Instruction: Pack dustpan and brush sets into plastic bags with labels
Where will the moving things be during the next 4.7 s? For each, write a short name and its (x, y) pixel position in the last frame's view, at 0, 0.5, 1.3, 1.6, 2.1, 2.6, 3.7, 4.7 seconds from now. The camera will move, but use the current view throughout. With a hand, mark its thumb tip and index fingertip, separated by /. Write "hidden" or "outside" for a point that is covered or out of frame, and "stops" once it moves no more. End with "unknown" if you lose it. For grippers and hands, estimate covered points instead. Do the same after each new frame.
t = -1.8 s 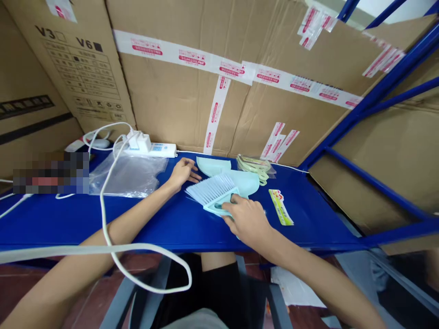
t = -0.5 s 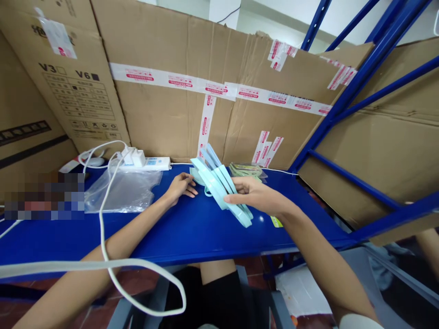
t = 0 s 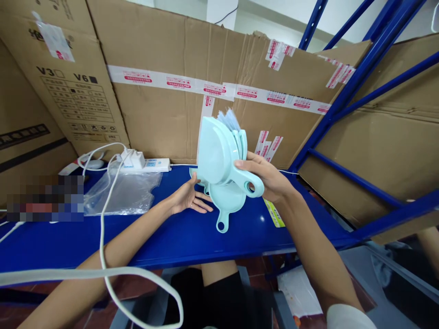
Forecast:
bunch of light blue brushes: hidden (231, 170) (270, 159) (273, 165) (276, 166) (287, 161) (224, 169) (216, 169)
light blue dustpan: (217, 152) (233, 191) (255, 193) (254, 196) (263, 197) (281, 179) (200, 167) (191, 164)
light blue dustpan: (228, 196) (228, 196) (246, 205) (246, 205) (248, 206) (246, 187) (191, 171) (189, 170)
left hand: (204, 175)/(207, 182) (211, 194)/(212, 196) (230, 219)/(233, 208) (232, 240)/(236, 233) (227, 226)/(220, 221) (219, 205)/(215, 205) (194, 183)/(188, 185) (192, 186)/(187, 179)
right hand: (232, 163)/(230, 162) (232, 190)/(235, 188) (257, 170)/(257, 173) (257, 173)/(257, 177) (258, 174)/(259, 178) (266, 170)/(267, 173) (218, 181)/(217, 179) (214, 180)/(213, 175)

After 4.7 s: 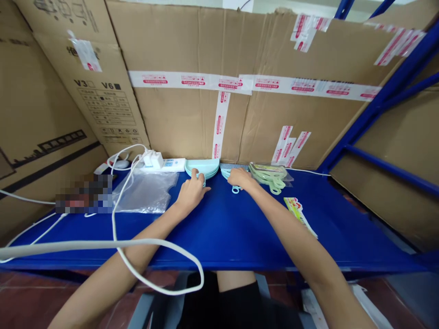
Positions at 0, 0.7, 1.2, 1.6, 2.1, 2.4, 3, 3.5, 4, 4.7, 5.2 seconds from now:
green dustpan: (268, 172) (268, 172) (259, 171) (267, 172) (280, 161) (256, 163) (240, 187) (237, 186) (240, 187) (244, 189) (246, 191)
green dustpan: (268, 177) (268, 177) (267, 177) (266, 178) (278, 169) (256, 175) hidden hidden hidden hidden hidden
green brush with gray bristles: hidden hidden hidden hidden (282, 157) (258, 160) (246, 185) (246, 184) (246, 186) (254, 187) (252, 188)
clear plastic bags: (271, 175) (271, 175) (257, 175) (268, 175) (282, 166) (253, 170) (236, 192) (231, 192) (235, 191) (240, 194) (243, 192)
yellow-green label cards: hidden hidden hidden hidden (276, 155) (248, 157) (231, 184) (231, 184) (231, 185) (239, 187) (236, 188)
left hand: (207, 187)/(202, 180) (206, 187)/(202, 180) (206, 187)/(201, 178) (210, 180)/(201, 174) (212, 178)/(213, 181) (214, 175)/(217, 168) (219, 180)/(217, 172) (218, 175)/(220, 178) (222, 181)/(217, 167) (218, 184)/(230, 187) (224, 183)/(227, 184)
right hand: (230, 182)/(229, 177) (234, 179)/(231, 171) (256, 170)/(264, 166) (273, 187)/(274, 182) (296, 172)/(301, 175) (282, 178)/(293, 181) (263, 191)/(275, 191) (264, 192)/(276, 189) (264, 191)/(276, 190) (268, 188)/(283, 186) (269, 189)/(281, 188)

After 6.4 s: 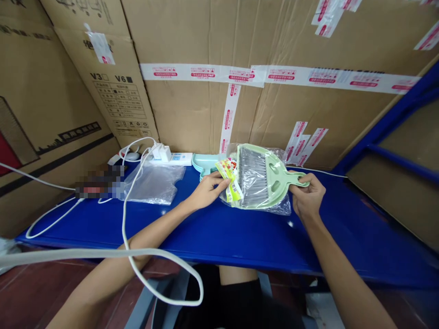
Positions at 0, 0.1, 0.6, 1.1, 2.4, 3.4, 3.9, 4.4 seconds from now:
green dustpan: (263, 177) (260, 176) (299, 151) (270, 162) (225, 162) (206, 156) (204, 158) (227, 188)
green dustpan: hidden hidden (275, 163) (256, 181) (234, 177) (218, 153) (214, 160) (234, 186)
green brush with gray bristles: (268, 177) (266, 175) (303, 153) (275, 163) (227, 156) (207, 156) (204, 158) (226, 186)
green brush with gray bristles: hidden hidden (277, 170) (258, 186) hidden hidden hidden hidden
clear plastic bags: (258, 182) (257, 180) (280, 162) (255, 172) (232, 165) (217, 141) (216, 123) (194, 67)
yellow-green label cards: (230, 180) (228, 176) (231, 192) (234, 212) stops
left hand: (232, 180)/(230, 193) (232, 180)/(228, 192) (231, 194)/(231, 178) (226, 183)/(227, 174) (214, 169)/(207, 160) (199, 158)/(199, 150) (198, 155)/(201, 153) (223, 174)/(219, 169)
right hand: (283, 183)/(299, 184) (282, 183)/(298, 184) (310, 175)/(326, 185) (288, 179)/(303, 186) (244, 151)/(254, 156) (224, 138)/(229, 134) (226, 99)/(221, 96) (197, 105)/(183, 104)

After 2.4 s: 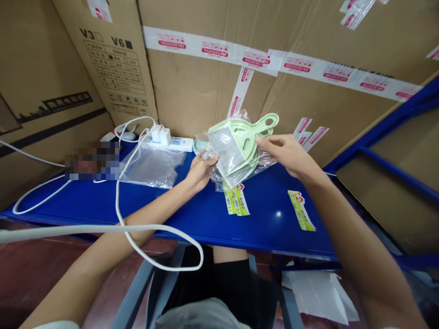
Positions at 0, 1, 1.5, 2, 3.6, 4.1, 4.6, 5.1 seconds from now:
green dustpan: (237, 151) (216, 143) (215, 145) (234, 176) (242, 189) (242, 189) (242, 189) (240, 193)
green dustpan: (241, 166) (228, 141) (224, 149) (241, 175) (251, 178) stops
green brush with gray bristles: (235, 144) (214, 143) (210, 145) (230, 175) (241, 187) (241, 187) (241, 187) (239, 192)
clear plastic bags: (238, 154) (224, 128) (229, 109) (218, 40) (163, 158) (156, 163) (156, 165) (150, 165)
left hand: (220, 156)/(213, 147) (204, 144)/(205, 136) (203, 141)/(207, 139) (228, 163)/(223, 157) (140, 143)/(139, 150) unknown
right hand: (255, 141)/(263, 148) (236, 126)/(243, 122) (246, 82)/(242, 78) (218, 85)/(201, 83) (189, 159)/(187, 153) (165, 167)/(162, 166) (161, 173)/(167, 158) (264, 203)/(263, 200)

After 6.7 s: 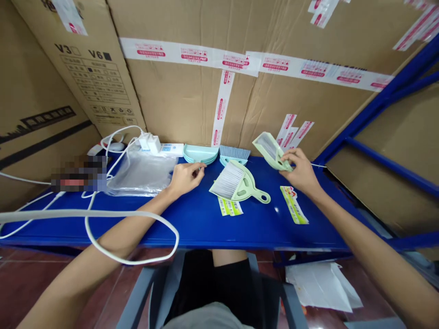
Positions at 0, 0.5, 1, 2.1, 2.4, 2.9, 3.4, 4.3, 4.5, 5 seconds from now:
green dustpan: (272, 153) (260, 166) (262, 163) (262, 163) (262, 163) (262, 163) (262, 163) (265, 168) (264, 166) (208, 144)
green dustpan: (237, 183) (237, 183) (237, 183) (237, 183) (237, 183) (237, 183) (234, 182) (265, 163) (264, 162) (208, 142)
green brush with gray bristles: (274, 151) (262, 165) (263, 162) (240, 175) (241, 149) (234, 152) (232, 155) stops
green brush with gray bristles: (235, 185) (235, 185) (235, 185) (238, 180) (241, 153) (232, 156) (232, 159) stops
left hand: (202, 168)/(206, 168) (202, 169)/(206, 169) (202, 170)/(205, 170) (188, 158)/(191, 157) (198, 165)/(202, 165) (197, 164)/(201, 165) (199, 167)/(202, 166) (198, 166)/(199, 163) (198, 166)/(199, 163) (185, 161)/(188, 155)
right hand: (277, 171)/(276, 165) (268, 179)/(266, 171) (264, 176)/(269, 173) (251, 190)/(253, 188) (243, 161)/(244, 158) (230, 161)/(232, 154) (258, 195)/(258, 191) (264, 174)/(274, 170) (270, 175)/(273, 168) (222, 149)/(221, 149)

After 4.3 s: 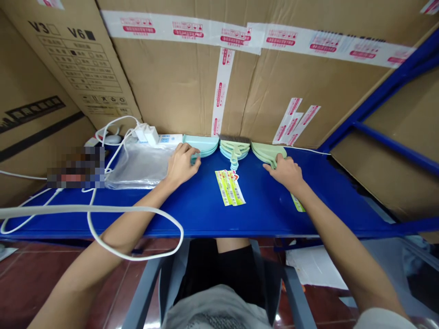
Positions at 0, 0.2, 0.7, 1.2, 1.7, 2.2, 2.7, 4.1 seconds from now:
green dustpan: (268, 157) (268, 156) (209, 133) (200, 145) stops
green dustpan: (269, 152) (268, 151) (209, 129) (200, 140) stops
yellow-green label cards: (230, 187) (230, 187) (230, 187) (230, 187) (230, 187) (230, 187) (230, 187) (227, 197)
left hand: (198, 157)/(200, 154) (198, 157)/(200, 154) (185, 153)/(188, 145) (188, 146)/(192, 143) (190, 148)/(194, 146) (203, 159)/(200, 147) (202, 161)/(200, 147) (221, 185)/(218, 180)
right hand: (267, 164)/(277, 159) (273, 164)/(277, 157) (223, 138)/(222, 138) unknown

